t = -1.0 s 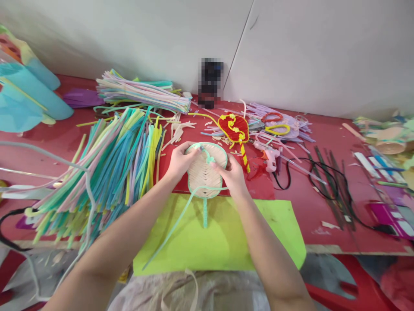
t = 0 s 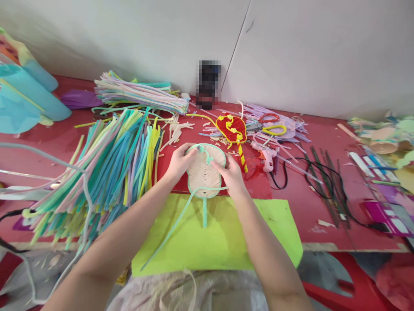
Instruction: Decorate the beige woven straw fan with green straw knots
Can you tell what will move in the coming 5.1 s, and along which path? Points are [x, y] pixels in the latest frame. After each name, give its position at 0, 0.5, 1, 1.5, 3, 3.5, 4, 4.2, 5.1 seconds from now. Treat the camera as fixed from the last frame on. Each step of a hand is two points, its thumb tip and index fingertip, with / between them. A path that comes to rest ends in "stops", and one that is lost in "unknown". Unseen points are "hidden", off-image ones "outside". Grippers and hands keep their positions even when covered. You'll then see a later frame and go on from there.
long mint green pipe cleaner: [182, 213] [182, 213] [186, 208] [182, 195] [167, 182] [166, 172] [164, 176] stops
left hand: [199, 148]/[199, 149] [194, 151]/[196, 145] [197, 186]/[194, 185] [187, 199]/[202, 190] [192, 182]/[193, 181] [197, 179]/[203, 176] [193, 182]/[198, 178] [194, 181]/[194, 182] [194, 184]/[194, 184]
right hand: [213, 162]/[216, 154] [224, 158]/[223, 154] [219, 184]/[218, 180] [233, 174]/[230, 175] [207, 160]/[208, 163] [208, 164]/[208, 165] [206, 167]/[205, 169] [207, 167]/[208, 168] [218, 168]/[212, 163]

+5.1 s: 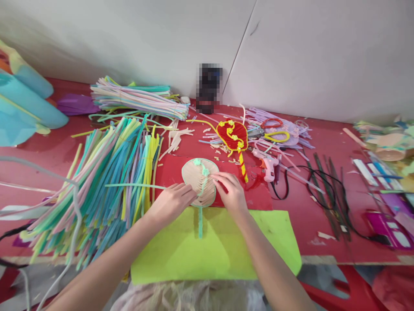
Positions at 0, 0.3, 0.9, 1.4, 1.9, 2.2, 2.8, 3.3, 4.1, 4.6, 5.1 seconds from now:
long mint green pipe cleaner: [164, 188] [167, 190] [173, 195] [205, 201] [216, 206] [196, 206] [167, 196] [173, 208] [197, 208] [199, 203] [206, 200]
left hand: [193, 198]/[193, 198] [196, 199]/[194, 200] [204, 205]/[205, 201] [204, 206]/[205, 201] [213, 211]/[213, 216] [196, 202]/[198, 203] [172, 201]/[177, 202] [177, 208]/[177, 211] [196, 215]/[203, 214] [204, 200]/[199, 198] [204, 204]/[199, 209]
right hand: [217, 182]/[211, 176] [214, 185]/[211, 183] [209, 187]/[209, 184] [240, 170]/[241, 170] [239, 152]/[240, 158] [226, 163]/[228, 165] [212, 177]/[215, 173] [206, 181]/[205, 180] [207, 180]/[203, 171] [208, 180]/[207, 172] [212, 180]/[211, 172]

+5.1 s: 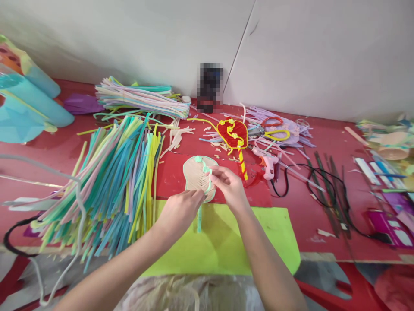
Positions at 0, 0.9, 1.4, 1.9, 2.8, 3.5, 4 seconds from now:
long mint green pipe cleaner: [205, 195] [204, 216] stops
left hand: [204, 199]/[198, 204] [195, 186]/[195, 189] [194, 186]/[193, 188] [198, 181]/[200, 179] [193, 161]/[198, 161] [200, 161]/[204, 158] [201, 160]/[204, 158]

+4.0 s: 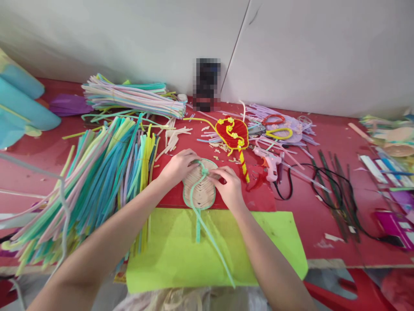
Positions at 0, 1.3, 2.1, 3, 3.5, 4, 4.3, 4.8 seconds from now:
left hand: [199, 163]/[202, 161] [200, 169]/[202, 169] [202, 179]/[201, 178] [195, 182]/[194, 184] [194, 184]/[193, 186] [194, 185]/[192, 187] [192, 187]/[193, 186] [192, 192]/[196, 193]
right hand: [211, 177]/[209, 171] [215, 175]/[213, 172] [210, 178]/[205, 176] [207, 181]/[205, 177] stops

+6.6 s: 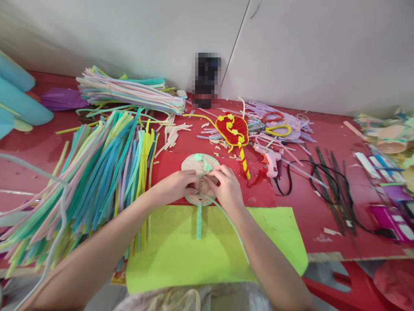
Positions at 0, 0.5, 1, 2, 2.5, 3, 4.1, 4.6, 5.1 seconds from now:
long mint green pipe cleaner: [224, 213] [227, 214] [214, 218] [214, 217] [218, 226] [211, 221] [200, 204] [211, 199] [211, 187]
left hand: [197, 189]/[196, 192] [196, 190]/[195, 191] [195, 179]/[194, 180] [194, 179]/[195, 179] [193, 181]/[195, 181] [183, 152]/[190, 153] [199, 181]/[213, 171] [199, 182]/[213, 172] [200, 189]/[212, 171]
right hand: [208, 178]/[207, 175] [204, 190]/[206, 175] [204, 191]/[207, 176] [211, 182]/[206, 174] [202, 191]/[203, 182] [222, 205]/[217, 199] [207, 207]/[202, 203] [217, 202]/[204, 194] [215, 192]/[205, 189]

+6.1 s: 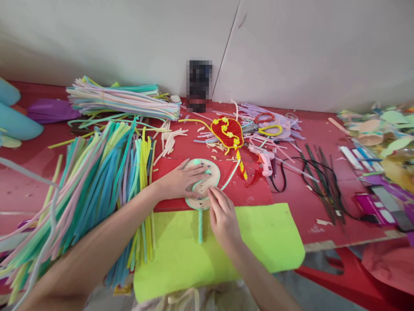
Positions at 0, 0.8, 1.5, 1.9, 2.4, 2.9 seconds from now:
right hand: [214, 206]/[207, 190] [211, 193]/[209, 184] [206, 197]/[209, 181] [206, 197]/[209, 184] [214, 190]/[208, 184] [205, 177]/[201, 174]

